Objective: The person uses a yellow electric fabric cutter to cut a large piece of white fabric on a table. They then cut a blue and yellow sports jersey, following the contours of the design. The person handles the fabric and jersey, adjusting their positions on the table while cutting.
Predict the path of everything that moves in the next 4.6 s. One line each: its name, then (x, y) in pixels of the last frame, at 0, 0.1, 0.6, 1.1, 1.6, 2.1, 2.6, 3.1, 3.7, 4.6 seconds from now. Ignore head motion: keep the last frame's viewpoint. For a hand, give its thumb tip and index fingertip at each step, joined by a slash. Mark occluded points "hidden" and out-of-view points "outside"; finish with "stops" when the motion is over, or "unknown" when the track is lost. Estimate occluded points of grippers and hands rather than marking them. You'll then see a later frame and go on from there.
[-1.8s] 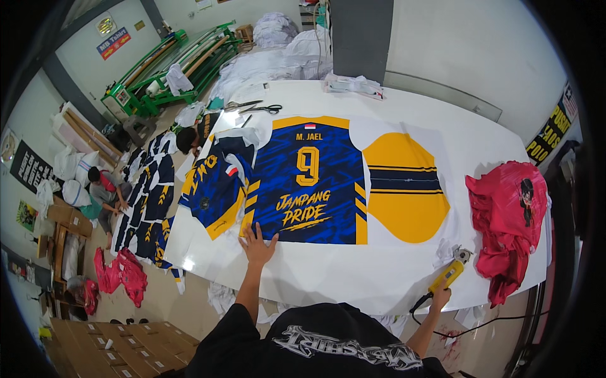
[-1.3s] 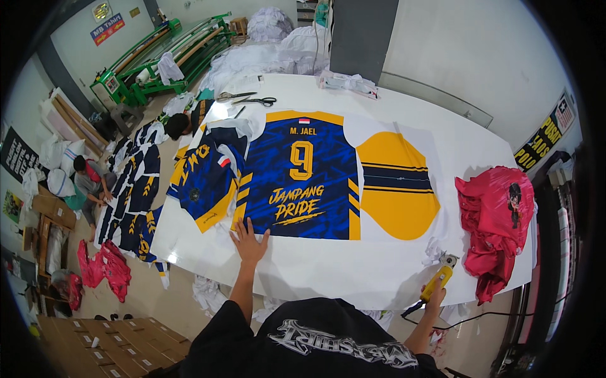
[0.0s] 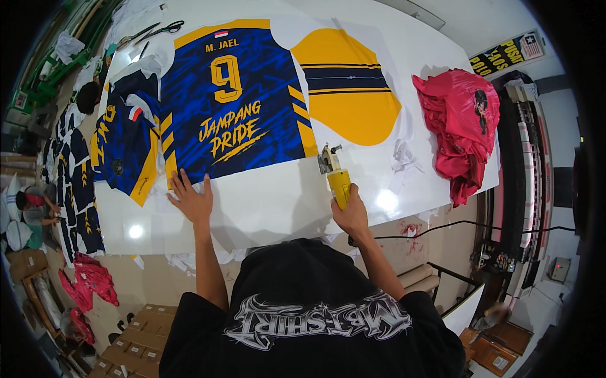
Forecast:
yellow electric fabric cutter: (337, 180) (335, 176) (332, 162) (327, 131) (322, 106) (313, 79) (308, 62) (306, 54) (297, 15) (345, 184)
blue and yellow number 9 jersey panel: (230, 97) (229, 97) (230, 96) (229, 95) (229, 95) (229, 95) (229, 96) (230, 96) (228, 101) (225, 141)
right hand: (335, 201)/(351, 186) (332, 198)/(349, 184) (330, 184)/(345, 170) (325, 151)/(340, 139) (320, 126)/(335, 113) (312, 97)/(327, 87) (308, 79)/(323, 69) (307, 71)/(321, 61) (294, 27)/(310, 23) (350, 204)/(361, 185)

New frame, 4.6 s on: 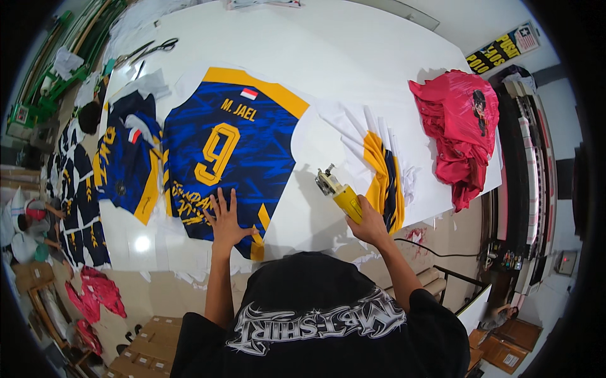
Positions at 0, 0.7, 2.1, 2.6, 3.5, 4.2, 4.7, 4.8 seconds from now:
yellow electric fabric cutter: (344, 197) (322, 182) (314, 146) (323, 133) (337, 193) (315, 216) (308, 201) (306, 194)
blue and yellow number 9 jersey panel: (223, 159) (223, 164) hidden (231, 162) (203, 179) (204, 183) stops
right hand: (350, 217)/(360, 196) (323, 203)/(337, 184) (303, 162)/(326, 156) (311, 146)/(335, 142) (335, 215)/(354, 197) (314, 237)/(331, 219) (308, 223)/(324, 205) (306, 216)/(322, 199)

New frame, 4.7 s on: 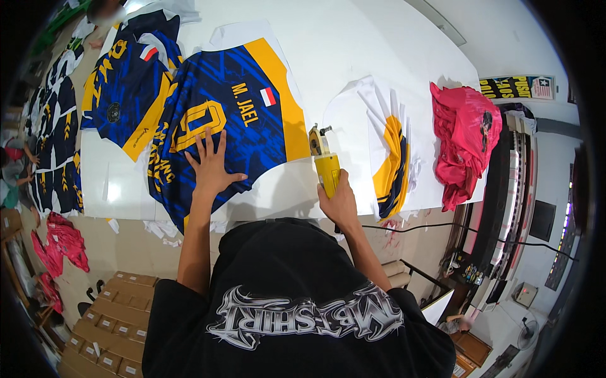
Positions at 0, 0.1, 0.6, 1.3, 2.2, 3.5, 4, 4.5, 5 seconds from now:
yellow electric fabric cutter: (326, 164) (325, 157) (320, 119) (330, 122) (312, 100) (308, 75) (290, 46) (315, 50) (423, 147)
blue and yellow number 9 jersey panel: (213, 127) (214, 127) (213, 127) (211, 126) (210, 124) (209, 128) (210, 127) (211, 126) (262, 126)
right hand: (322, 186)/(340, 172) (321, 180)/(339, 165) (318, 143)/(336, 128) (337, 143)/(346, 119) (314, 122)/(328, 109) (311, 95)/(324, 78) (295, 65)/(307, 51) (320, 64)/(330, 52) (424, 160)/(426, 154)

